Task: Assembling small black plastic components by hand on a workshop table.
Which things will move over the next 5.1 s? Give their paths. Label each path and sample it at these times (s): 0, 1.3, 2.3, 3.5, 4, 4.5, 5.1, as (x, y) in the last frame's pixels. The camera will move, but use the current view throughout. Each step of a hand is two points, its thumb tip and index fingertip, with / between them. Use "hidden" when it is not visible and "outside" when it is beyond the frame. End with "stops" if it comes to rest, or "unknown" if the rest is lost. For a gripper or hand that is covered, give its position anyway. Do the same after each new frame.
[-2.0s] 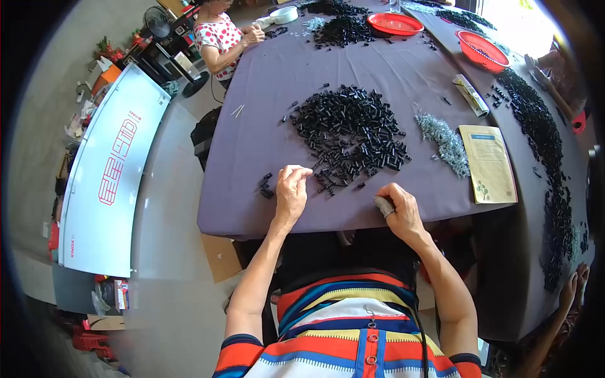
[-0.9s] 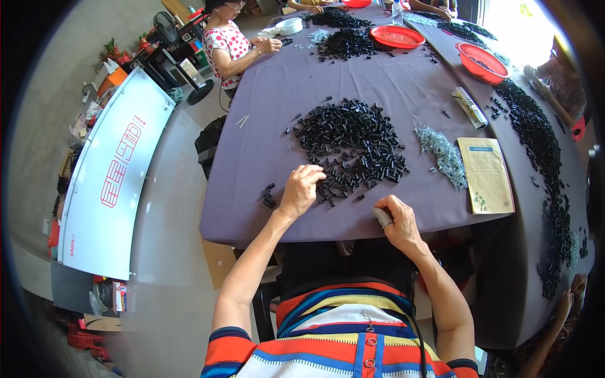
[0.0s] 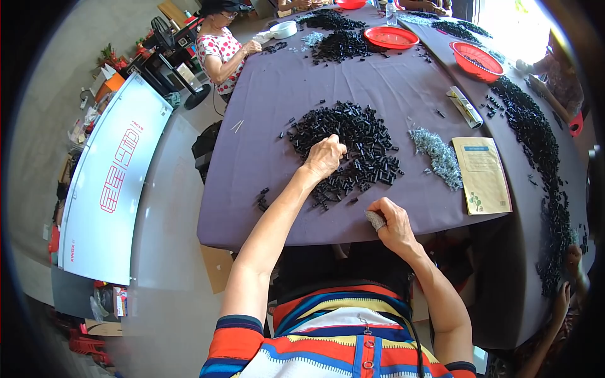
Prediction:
black plastic cap: hidden (353, 215) (337, 217) (339, 218) (341, 220) (340, 219) (346, 227)
small black plastic insert: (353, 201) (353, 201) (351, 203) (342, 221) (342, 223) (343, 224) hidden
left hand: (338, 154)/(341, 154) (348, 214)/(350, 207) (329, 215)/(331, 209) (334, 219)/(335, 209) (335, 219)/(337, 210) (336, 218)/(335, 208) (343, 224)/(339, 209)
right hand: (379, 219)/(374, 210) (372, 227)/(368, 217) (368, 208)/(356, 197) (353, 229)/(350, 222) (356, 235)/(344, 226) (348, 235)/(345, 220) (344, 240)/(341, 222)

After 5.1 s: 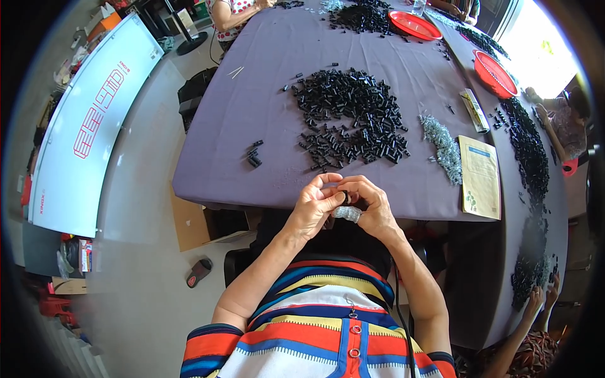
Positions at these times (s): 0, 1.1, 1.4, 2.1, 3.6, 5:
black plastic cap: (344, 197) (328, 193) hidden hidden hidden hidden
left hand: (342, 193)/(339, 176) (323, 187)/(322, 182) (264, 181)/(263, 179) (275, 158)/(259, 136) (358, 139)/(359, 133) (352, 185)/(354, 172)
right hand: (339, 210)/(341, 191) (392, 180)/(392, 169) (434, 166)/(430, 158) (438, 165)/(436, 161) (436, 177)/(434, 165) (419, 178)/(415, 168)

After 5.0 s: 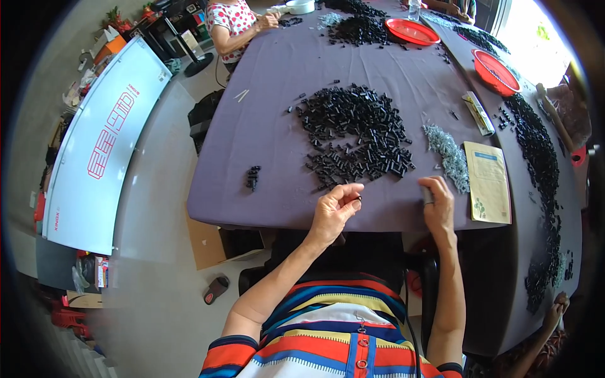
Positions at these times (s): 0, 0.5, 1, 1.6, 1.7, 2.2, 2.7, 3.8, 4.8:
black plastic cap: (358, 198) (371, 210) (363, 213) (319, 198) (319, 198) (334, 208) (344, 209) stops
left hand: (360, 202)/(362, 189) (369, 215)/(371, 207) (361, 216)/(362, 208) (316, 201)/(316, 194) (316, 200)/(316, 194) (329, 207)/(334, 203) (335, 205)/(338, 196) (336, 207)/(336, 200) (341, 211)/(341, 204)
right hand: (426, 190)/(422, 181) (389, 217)/(380, 204) (369, 220)/(370, 213) (345, 195)/(345, 190) (344, 196)/(344, 189) (355, 222)/(345, 206) (356, 224)/(355, 211) (355, 224)/(355, 214) (360, 225)/(355, 214)

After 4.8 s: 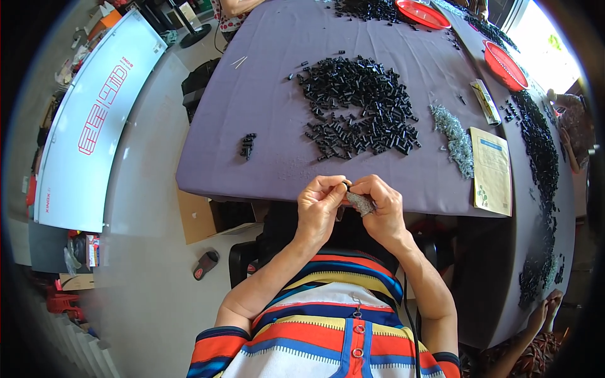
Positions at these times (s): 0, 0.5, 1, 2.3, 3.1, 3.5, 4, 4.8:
black plastic cap: (347, 184) (348, 193) (346, 198) hidden (260, 160) stops
left hand: (340, 186)/(342, 178) (343, 188)/(341, 173) (341, 191)/(339, 175) (264, 159)/(264, 154) (331, 176)/(332, 171) (345, 137)/(345, 132) (350, 119)/(349, 114) (363, 130)/(365, 125)
right hand: (359, 202)/(356, 190) (347, 205)/(347, 182) (344, 206)/(346, 192) (443, 156)/(438, 150) (420, 175)/(414, 162) (412, 177)/(411, 167) (409, 180)/(409, 170) (406, 179)/(405, 170)

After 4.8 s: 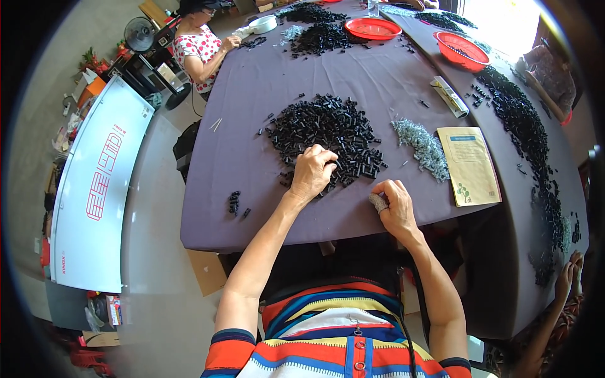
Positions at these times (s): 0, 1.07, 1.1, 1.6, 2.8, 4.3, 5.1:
black plastic cap: hidden (328, 158) (327, 156) (323, 206) (330, 224) (314, 212) (327, 221)
left hand: (335, 165)/(335, 159) (330, 160)/(328, 156) (328, 160)/(327, 155) (315, 204)/(318, 198) (327, 221)/(328, 217) (306, 205)/(311, 207) (323, 216)/(326, 214)
right hand: (383, 200)/(379, 192) (386, 199)/(380, 189) (386, 199)/(380, 190) (351, 219)/(337, 205) (346, 227)/(335, 219) (338, 222)/(329, 210) (337, 219)/(331, 207)

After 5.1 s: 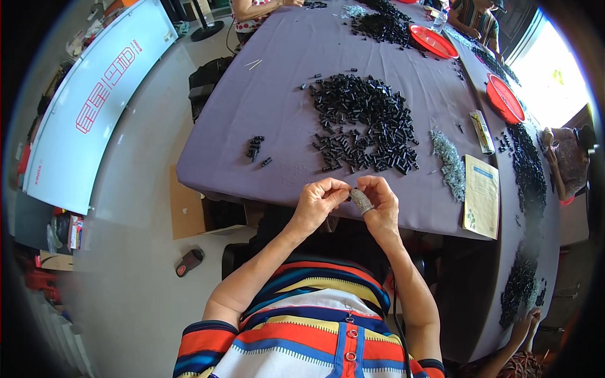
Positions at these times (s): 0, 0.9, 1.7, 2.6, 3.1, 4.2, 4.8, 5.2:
right hand: (358, 199)/(358, 185) (358, 205)/(354, 191) (360, 205)/(355, 193) (356, 202)/(356, 195) (342, 207)/(345, 188) (339, 208)/(346, 194) (347, 198)/(349, 192) (349, 197)/(349, 193)

